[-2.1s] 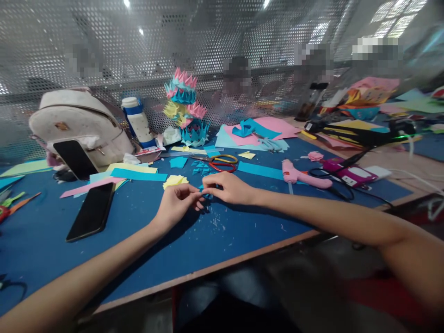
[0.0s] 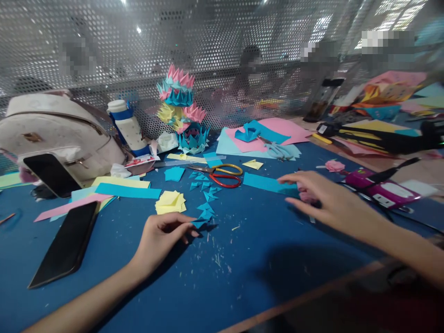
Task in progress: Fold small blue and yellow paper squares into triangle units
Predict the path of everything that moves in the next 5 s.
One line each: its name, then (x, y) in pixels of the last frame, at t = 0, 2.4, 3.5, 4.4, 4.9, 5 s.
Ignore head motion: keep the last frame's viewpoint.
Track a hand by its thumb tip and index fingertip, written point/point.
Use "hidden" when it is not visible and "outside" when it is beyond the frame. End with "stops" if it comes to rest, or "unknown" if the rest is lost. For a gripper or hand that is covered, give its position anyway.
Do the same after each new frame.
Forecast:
small folded blue paper triangle: (199, 224) hidden (288, 233) (202, 219) (215, 228) (210, 223)
pink hot glue gun: (307, 193) (343, 159) (328, 163) (307, 179) stops
wide blue paper strip: (271, 184) hidden (286, 195) stops
right hand: (288, 200)/(279, 183) (333, 168)/(332, 173) (325, 185)/(309, 169) (314, 188)/(302, 171) (217, 234)/(221, 233) (208, 233)/(216, 232)

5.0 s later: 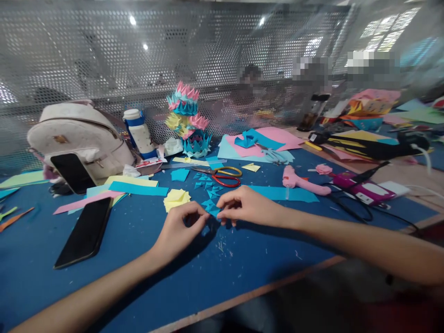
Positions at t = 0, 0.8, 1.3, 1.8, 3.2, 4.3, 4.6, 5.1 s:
small yellow paper square: hidden (176, 199) (175, 196) (209, 204) (216, 235) (213, 236) (215, 236) (217, 236)
left hand: (207, 213)/(208, 223) (180, 195)/(179, 188) (178, 188)/(178, 181) (208, 201)/(203, 199) (210, 243)/(215, 240) (208, 248)/(217, 248) (205, 246)/(212, 252) (207, 250)/(216, 246)
right hand: (214, 218)/(220, 220) (221, 191)/(228, 193) (223, 182)/(226, 189) (215, 207)/(225, 214) (227, 246)/(215, 237) (222, 247)/(214, 241) (218, 237)/(208, 229) (225, 242)/(232, 245)

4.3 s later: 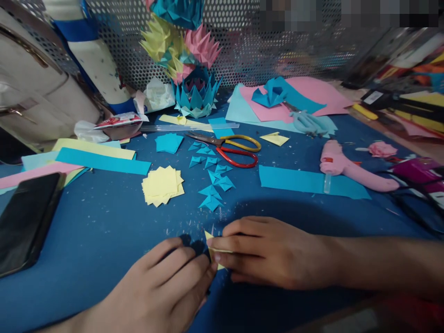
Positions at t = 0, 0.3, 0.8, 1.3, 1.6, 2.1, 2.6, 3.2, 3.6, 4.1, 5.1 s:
small yellow paper square: (215, 253) (218, 254) (221, 257) (224, 259) (222, 260) (220, 249) (223, 245) (230, 260) (241, 267) (238, 265) (238, 265)
left hand: (206, 285)/(220, 271) (202, 281)/(212, 277) (204, 294)/(219, 272) (198, 292)/(223, 272) (195, 265)/(214, 249) (209, 246)/(218, 235) (217, 237)/(209, 239) (220, 264)/(229, 257) outside/(248, 291) (231, 322)/(230, 277) (223, 312)/(227, 275)
right hand: (229, 276)/(216, 257) (224, 259)/(207, 237) (235, 269)/(243, 266) (258, 292)/(280, 290) (227, 286)/(234, 249) (225, 259)/(231, 249) (236, 250)/(256, 253) (234, 244)/(258, 250) (227, 247)/(228, 245) (244, 251)/(233, 250) (244, 256)/(239, 253)

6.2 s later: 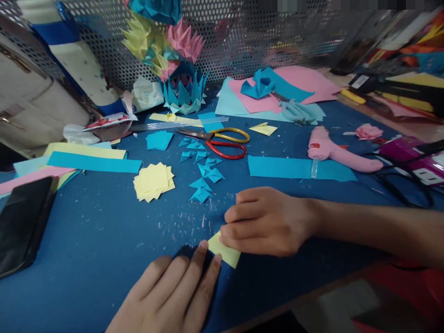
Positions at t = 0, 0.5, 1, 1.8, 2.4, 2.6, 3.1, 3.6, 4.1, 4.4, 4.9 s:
small yellow paper square: (226, 249) (226, 252) (228, 247) (225, 256) (220, 249) stops
left hand: (216, 306)/(217, 260) (214, 296)/(218, 259) (213, 293)/(219, 258) (194, 302)/(220, 274) (201, 294)/(228, 270) (198, 295)/(226, 272) (201, 305)/(231, 269) (204, 302)/(231, 267) (207, 296)/(232, 270) (207, 303)/(236, 282) (211, 304)/(236, 273)
right hand: (230, 241)/(231, 239) (226, 253)/(217, 240) (233, 239)/(251, 234) (229, 257)/(220, 253) (228, 252)/(227, 243) (218, 254)/(220, 241) (210, 252)/(219, 240) stops

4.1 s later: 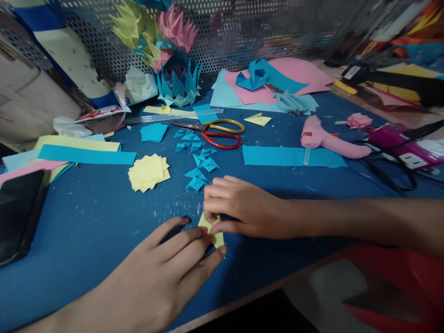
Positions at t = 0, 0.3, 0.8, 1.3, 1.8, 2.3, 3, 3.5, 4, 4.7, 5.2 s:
left hand: (202, 275)/(227, 251) (203, 280)/(230, 262) (207, 281)/(230, 254) (211, 287)/(228, 255) (212, 287)/(228, 252) (212, 293)/(235, 273) (194, 277)/(222, 252) (208, 288)/(229, 258) (201, 284)/(227, 253) (212, 285)/(229, 254) (212, 283)/(228, 256)
right hand: (204, 236)/(213, 224) (205, 237)/(213, 225) (205, 237)/(213, 224) (205, 233)/(211, 222) (235, 243)/(226, 235) (229, 224)/(231, 219) (234, 263)/(232, 250) (218, 225)/(215, 220) (216, 226)/(218, 222) (210, 235)/(201, 216) (210, 231)/(200, 216)

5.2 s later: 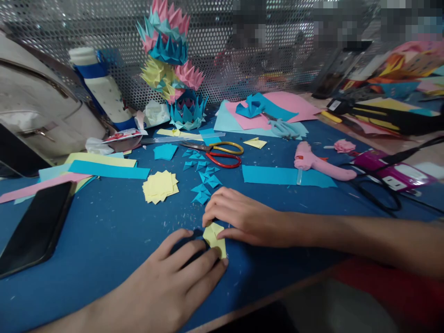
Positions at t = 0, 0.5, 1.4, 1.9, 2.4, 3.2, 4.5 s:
small yellow paper square: (215, 239) (217, 243) (219, 247) (219, 244) (219, 243) (216, 240) (217, 239)
left hand: (215, 287)/(229, 265) (214, 287)/(226, 261) (214, 281)/(218, 254) (208, 275)/(219, 254) (213, 284)/(218, 255) (213, 287)/(221, 255) (226, 324)/(230, 254)
right hand: (214, 241)/(205, 227) (215, 230)/(204, 224) (224, 240)/(213, 238) (224, 238)/(217, 233) (232, 227)/(251, 227) (224, 237)/(223, 238) (227, 233)/(228, 234)

